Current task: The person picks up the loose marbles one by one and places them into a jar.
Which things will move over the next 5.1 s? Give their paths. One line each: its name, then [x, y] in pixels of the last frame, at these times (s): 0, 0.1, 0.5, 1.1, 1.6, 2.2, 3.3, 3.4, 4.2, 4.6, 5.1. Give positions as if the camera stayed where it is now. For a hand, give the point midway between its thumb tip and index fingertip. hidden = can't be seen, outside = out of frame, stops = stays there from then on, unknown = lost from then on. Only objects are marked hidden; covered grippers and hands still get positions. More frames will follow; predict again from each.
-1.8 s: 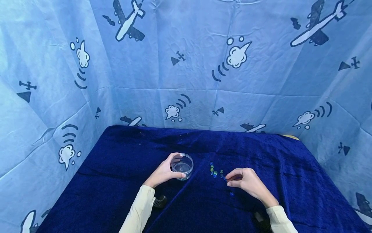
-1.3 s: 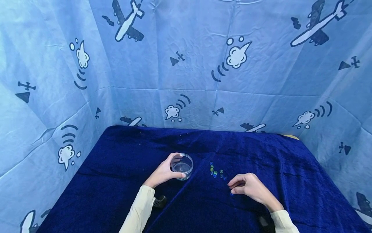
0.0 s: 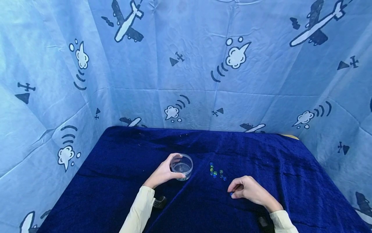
blue glass marble: [231, 194] [231, 193] [230, 187] [220, 173] [205, 163] [191, 164] [186, 166] [186, 166] [185, 166] hidden hidden
right hand: [236, 194] [236, 193] [236, 187] [227, 172] [212, 163] [198, 163] [193, 165] [193, 165] [193, 165] [194, 164] [197, 162]

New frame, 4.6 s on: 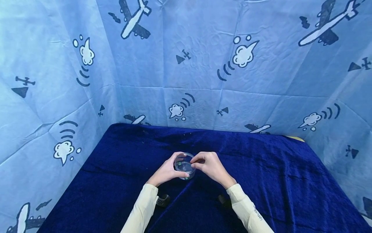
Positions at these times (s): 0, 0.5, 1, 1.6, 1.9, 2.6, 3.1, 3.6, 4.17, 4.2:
right hand: [198, 163] [201, 161] [210, 160] [219, 162] [225, 163] [235, 169] [237, 173] [237, 176] [235, 179] [235, 179]

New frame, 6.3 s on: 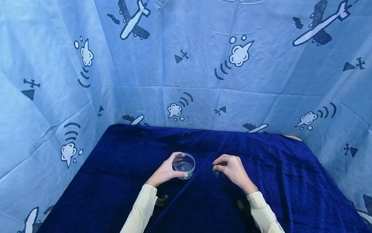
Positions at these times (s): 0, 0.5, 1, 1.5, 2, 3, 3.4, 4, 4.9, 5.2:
blue glass marble: [213, 166] [207, 164] [199, 161] [192, 161] [189, 162] [189, 161] hidden hidden hidden hidden
right hand: [221, 165] [215, 163] [206, 160] [199, 160] [197, 161] [196, 160] [196, 159] [199, 158] [206, 158] [210, 157]

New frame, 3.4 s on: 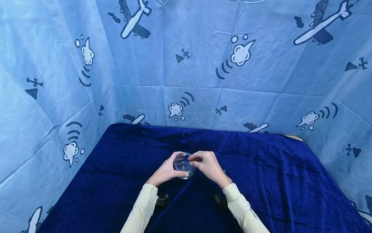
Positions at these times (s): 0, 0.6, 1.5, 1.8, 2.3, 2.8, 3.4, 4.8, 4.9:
right hand: [197, 160] [199, 159] [207, 159] [211, 158] [215, 158] [220, 158] [225, 159] [230, 166] [230, 166]

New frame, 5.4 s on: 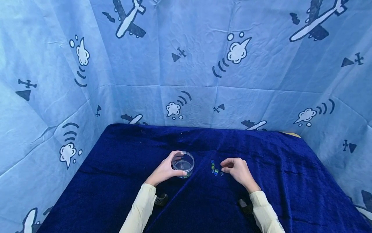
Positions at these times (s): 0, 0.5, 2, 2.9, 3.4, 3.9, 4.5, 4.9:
green glass marble: [223, 168] [222, 169] [216, 162] [199, 160] [194, 159] [191, 160] stops
right hand: [228, 167] [228, 168] [224, 161] [207, 159] [201, 159] [198, 159] stops

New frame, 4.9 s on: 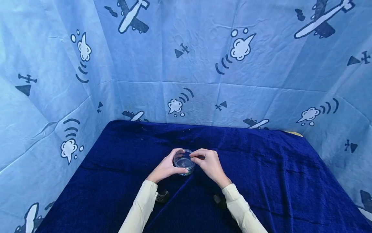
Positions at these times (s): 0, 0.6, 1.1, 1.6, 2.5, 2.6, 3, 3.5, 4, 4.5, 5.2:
right hand: [198, 157] [197, 157] [196, 157] [196, 157] [200, 154] [201, 154] [204, 154] [209, 153] [215, 153] [222, 155] [229, 161]

